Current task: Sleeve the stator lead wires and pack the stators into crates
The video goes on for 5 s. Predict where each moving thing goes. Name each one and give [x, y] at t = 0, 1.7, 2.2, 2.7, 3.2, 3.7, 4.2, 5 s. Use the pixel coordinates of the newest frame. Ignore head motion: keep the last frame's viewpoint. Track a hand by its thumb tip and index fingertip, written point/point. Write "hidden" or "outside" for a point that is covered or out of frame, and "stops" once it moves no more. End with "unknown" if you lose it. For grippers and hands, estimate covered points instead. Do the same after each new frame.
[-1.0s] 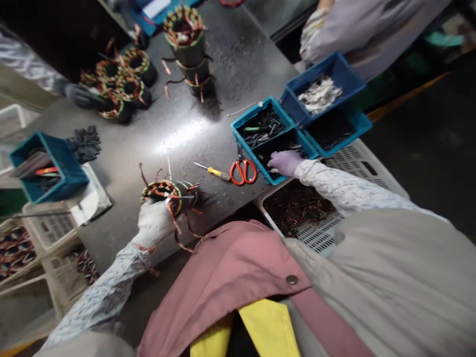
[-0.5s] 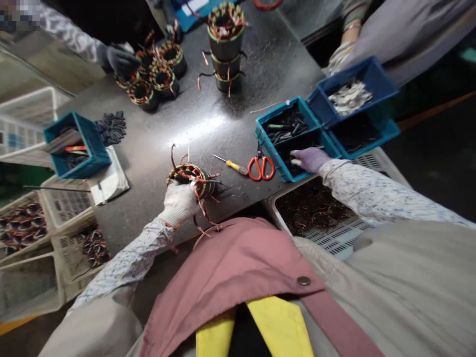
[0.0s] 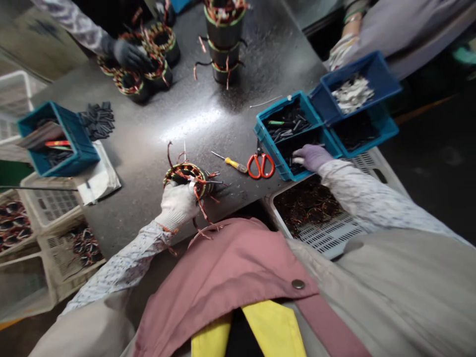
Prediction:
copper-wound stator: hidden hidden [194, 176] [186, 179] [184, 176] [183, 175] [180, 175] [175, 172]
right hand: [293, 161]/[292, 159] [206, 171]/[206, 175] [302, 153]/[302, 154] unknown

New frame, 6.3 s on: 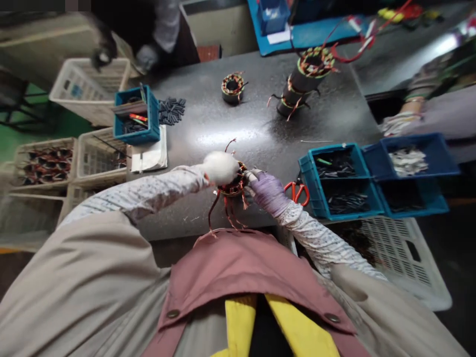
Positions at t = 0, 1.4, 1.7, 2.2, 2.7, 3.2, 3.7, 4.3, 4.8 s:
copper-wound stator: [231, 178] hidden [251, 177] [228, 176] [187, 167] [194, 173] stops
right hand: [247, 188]/[244, 174] [261, 186]/[253, 180] [263, 183]/[256, 175] [227, 145]/[223, 152] [238, 174]/[242, 175] [249, 177]/[247, 172] [254, 182]/[252, 180] [256, 184]/[255, 186] [258, 185]/[255, 188]

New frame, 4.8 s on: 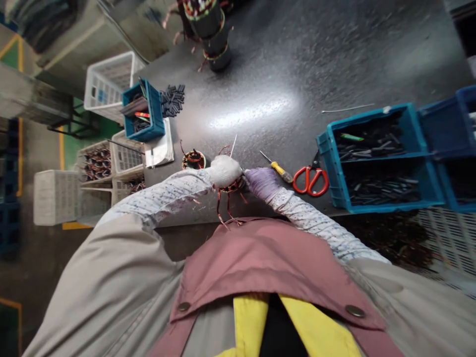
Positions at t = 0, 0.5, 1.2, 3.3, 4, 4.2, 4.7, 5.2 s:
copper-wound stator: [230, 178] [228, 181] [221, 180] [224, 172] [197, 168] [182, 161] stops
copper-wound stator: hidden hidden hidden hidden [208, 179] [208, 179] [215, 178] [226, 178]

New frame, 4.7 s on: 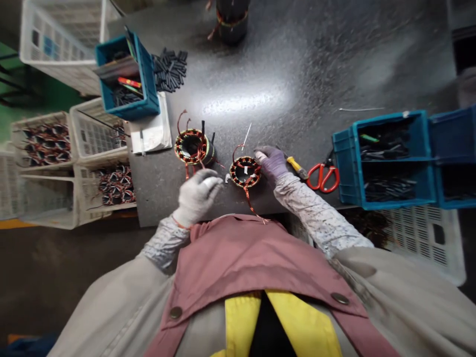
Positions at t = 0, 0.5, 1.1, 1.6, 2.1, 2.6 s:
copper-wound stator: [245, 173] [258, 173] [259, 177] [258, 176] [247, 175] [232, 180]
left hand: [220, 181]/[220, 178] [253, 171]/[251, 168] [262, 188]/[255, 180] [266, 184]/[265, 190] [251, 171]/[249, 168] [222, 201]/[222, 200]
right hand: [255, 158]/[250, 156] [261, 183]/[256, 169] [265, 184]/[258, 171] [263, 185]/[257, 174] [247, 143]/[240, 149] [237, 196]/[233, 187]

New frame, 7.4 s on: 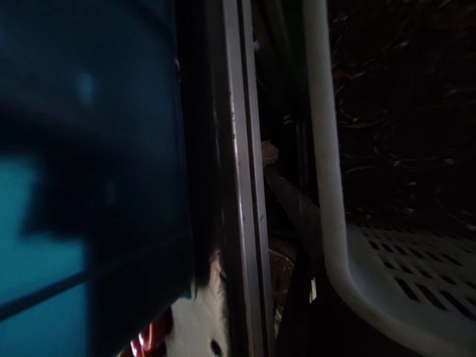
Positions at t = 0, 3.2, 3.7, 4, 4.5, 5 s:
yellow-handled screwdriver: hidden [24, 347] [24, 347] [27, 339] outside outside

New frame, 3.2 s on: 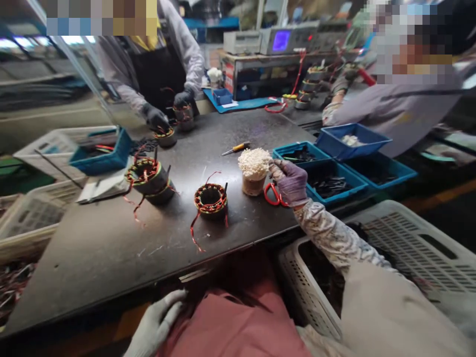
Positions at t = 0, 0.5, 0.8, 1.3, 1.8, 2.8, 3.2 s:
copper-wound stator: [211, 202] [211, 202] [211, 200] [211, 199] [217, 205] [214, 214] [214, 212]
yellow-handled screwdriver: [237, 148] [237, 148] [237, 145] [296, 120] [305, 162] stops
single white sleeve: hidden [289, 124] hidden hidden hidden [228, 234] [222, 243]
left hand: [181, 300]/[185, 297] [207, 202]/[204, 193] [211, 216]/[217, 200] [215, 211]/[218, 201] [203, 220]/[207, 203] [214, 235]/[216, 214] [213, 230]/[215, 206]
right hand: [270, 164]/[269, 162] [287, 101]/[288, 107] [249, 148]/[248, 146] [298, 116]/[308, 120] unknown

